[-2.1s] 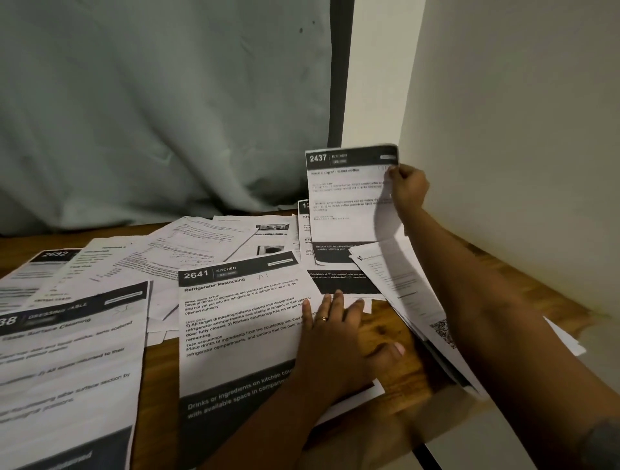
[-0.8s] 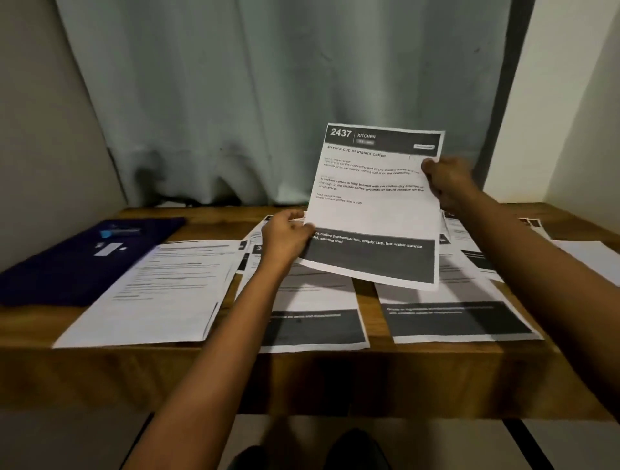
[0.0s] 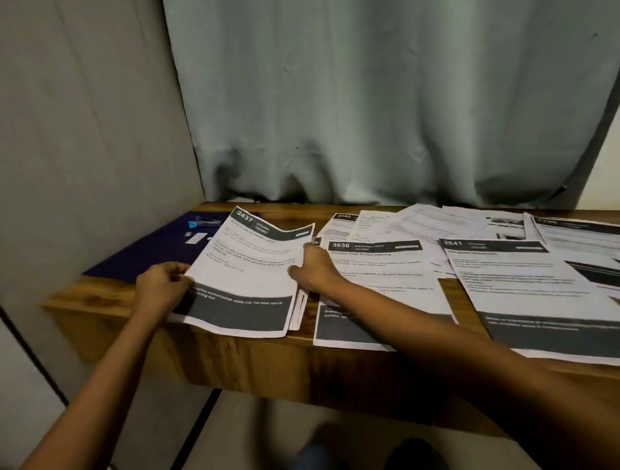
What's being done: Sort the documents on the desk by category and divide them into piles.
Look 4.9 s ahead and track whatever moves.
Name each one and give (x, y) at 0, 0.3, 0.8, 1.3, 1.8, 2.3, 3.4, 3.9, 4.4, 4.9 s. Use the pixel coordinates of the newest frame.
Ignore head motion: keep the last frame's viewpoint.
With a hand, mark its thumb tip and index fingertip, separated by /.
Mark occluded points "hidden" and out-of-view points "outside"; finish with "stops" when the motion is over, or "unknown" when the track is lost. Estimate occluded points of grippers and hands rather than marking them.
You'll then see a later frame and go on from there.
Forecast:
2437 Kitchen sheet: (250, 271) (242, 280) (231, 283) (230, 279) (252, 278) (255, 275) (242, 278) stops
text sheet with handwritten notes: (412, 225) (412, 225) (412, 225) (412, 225) (412, 225) (412, 225) (412, 225) (413, 226) (493, 128) (498, 184)
left hand: (191, 278)/(188, 268) (182, 288)/(182, 274) (169, 292)/(166, 271) (171, 289)/(166, 269) (194, 286)/(194, 267) (262, 255)/(248, 240) (479, 263)/(461, 237) (476, 272)/(458, 245) (480, 267)/(462, 244) (380, 199)/(384, 207)
right hand: (291, 266)/(297, 255) (275, 287)/(290, 269) (271, 287)/(278, 269) (271, 286)/(276, 267) (283, 284)/(295, 263) (323, 257)/(333, 239) (478, 227)/(495, 223) (453, 222)/(466, 216) (519, 151)/(526, 149) (547, 181)/(547, 179)

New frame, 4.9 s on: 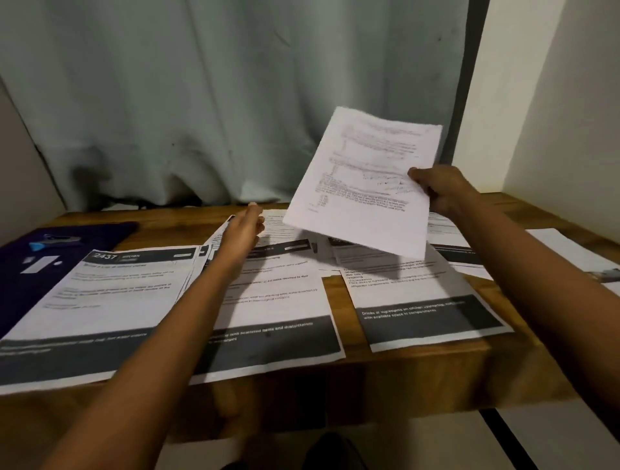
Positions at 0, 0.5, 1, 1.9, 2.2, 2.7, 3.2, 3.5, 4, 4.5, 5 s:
text sheet with handwritten notes: (368, 179) (271, 277) (265, 291) (257, 292) (257, 292) (257, 292) (257, 292) (257, 292) (257, 292) (257, 292) hidden
sheet with several photos and QR code: (373, 215) (373, 215) (373, 215) (373, 215) (371, 217) (343, 220) (343, 222) (343, 219) (373, 122) (294, 208) (257, 294)
left hand: (254, 202)/(265, 210) (222, 256)/(207, 241) (242, 285)/(222, 257) (322, 246)/(307, 229) (341, 270)/(327, 245) (340, 273)/(328, 247) (341, 274)/(327, 247) (341, 274)/(328, 248) (339, 258)/(324, 240) (211, 175)/(213, 185) (261, 289)/(241, 257)
right hand: (405, 176)/(406, 173) (310, 241)/(316, 232) (296, 273)/(309, 268) (336, 233)/(346, 223) (359, 219)/(371, 223) (335, 223)/(342, 233) (361, 225)/(376, 216) (374, 214)/(381, 210) (407, 131)/(408, 126) (340, 198)/(341, 196) (291, 286)/(305, 253)

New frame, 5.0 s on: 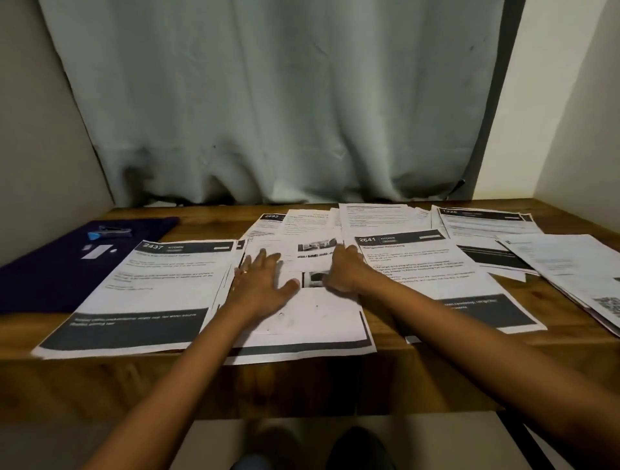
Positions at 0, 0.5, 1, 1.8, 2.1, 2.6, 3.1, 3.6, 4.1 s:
text sheet with thin gray header: (373, 219) (373, 219) (373, 219) (374, 191) (392, 142) (428, 178) (440, 276) (439, 282) (439, 293)
1226 Dining Area sheet: (480, 235) (480, 235) (480, 235) (480, 235) (480, 235) (480, 235) (480, 235) (480, 235) (496, 228)
left hand: (298, 279)/(279, 249) (324, 256)/(319, 242) (352, 260)/(337, 240) (351, 264)/(336, 243) (352, 262)/(337, 243) (345, 224)/(335, 215) (402, 272)/(391, 248) (410, 270)/(399, 252) (418, 274)/(407, 252)
right hand: (325, 278)/(337, 248) (321, 279)/(326, 258) (400, 222)/(416, 228) (406, 205)/(413, 205) (430, 156)/(427, 158) (463, 178)/(467, 180) (468, 267)/(472, 267) (471, 257)/(478, 255) (464, 247)/(476, 251)

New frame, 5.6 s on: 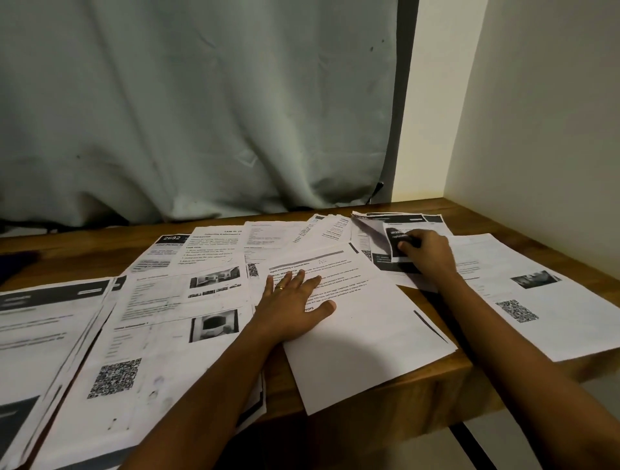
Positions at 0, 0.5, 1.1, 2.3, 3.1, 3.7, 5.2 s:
1226 Dining Area sheet: (392, 237) (308, 262) (293, 264) (181, 253) (65, 343) (61, 340) (42, 343)
left hand: (330, 301)/(319, 273) (291, 241)/(302, 256) (247, 259)/(237, 236) (58, 272)/(52, 242) outside outside/(4, 359) (324, 277)/(321, 255)
right hand: (401, 243)/(405, 236) (330, 277)/(326, 263) (325, 252)/(338, 248) (216, 243)/(218, 236) (71, 329)/(94, 313) (62, 352)/(73, 326) (369, 251)/(380, 250)

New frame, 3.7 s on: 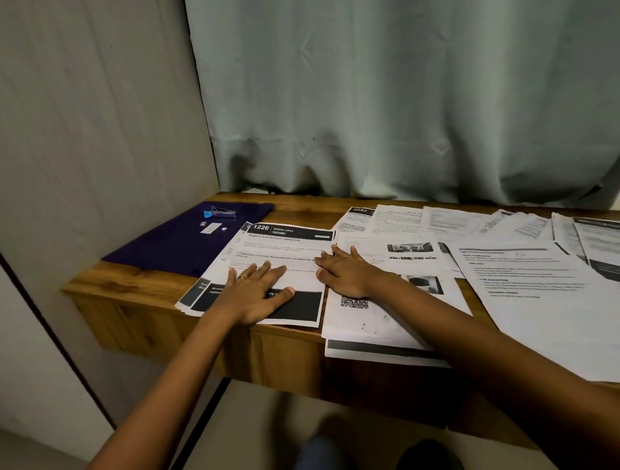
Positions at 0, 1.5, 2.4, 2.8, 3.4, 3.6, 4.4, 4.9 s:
1226 Dining Area sheet: (276, 269) (258, 269) stops
Multi-Room sheet: (601, 244) (601, 244) (618, 248) (615, 251) (607, 250) (611, 222) (561, 146) (352, 215)
left hand: (292, 289)/(285, 264) (538, 266)/(530, 246) (534, 283)/(522, 259) (541, 282)/(521, 259) (540, 285)/(522, 259) (536, 285)/(522, 260) (432, 176)/(434, 184) (275, 181)/(283, 183)
right hand: (317, 269)/(316, 255) (588, 255)/(601, 258) (608, 251)/outside (612, 249)/outside outside outside outside (409, 211)/(407, 207)

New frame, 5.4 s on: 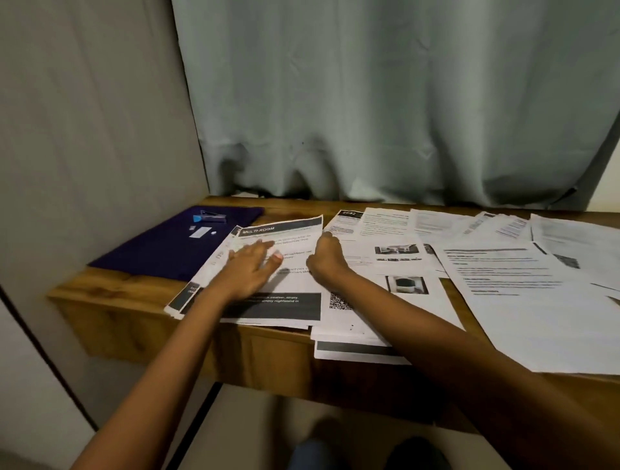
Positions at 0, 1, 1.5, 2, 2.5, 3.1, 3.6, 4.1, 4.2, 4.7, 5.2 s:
Multi-Room sheet: (276, 269) (248, 274) (260, 274) stops
sheet with one small photo and QR code: (581, 250) (581, 250) (581, 250) (581, 250) (569, 247) (565, 250) (564, 250) (566, 231) (574, 220) outside outside
left hand: (282, 253)/(274, 240) (341, 245)/(329, 230) (453, 246)/(441, 224) (504, 278)/(497, 257) (501, 281)/(494, 260) (500, 282)/(493, 260) (501, 282)/(494, 260) (500, 282)/(493, 259) (500, 282)/(493, 260) (502, 280)/(495, 261) (525, 271)/(510, 258)
right hand: (311, 257)/(323, 239) (344, 245)/(349, 230) (489, 233)/(498, 231) (555, 253)/(556, 260) (577, 244)/(599, 248) (570, 249)/(605, 245) (568, 251)/(603, 246) (608, 222)/(615, 219) (618, 205)/outside outside outside

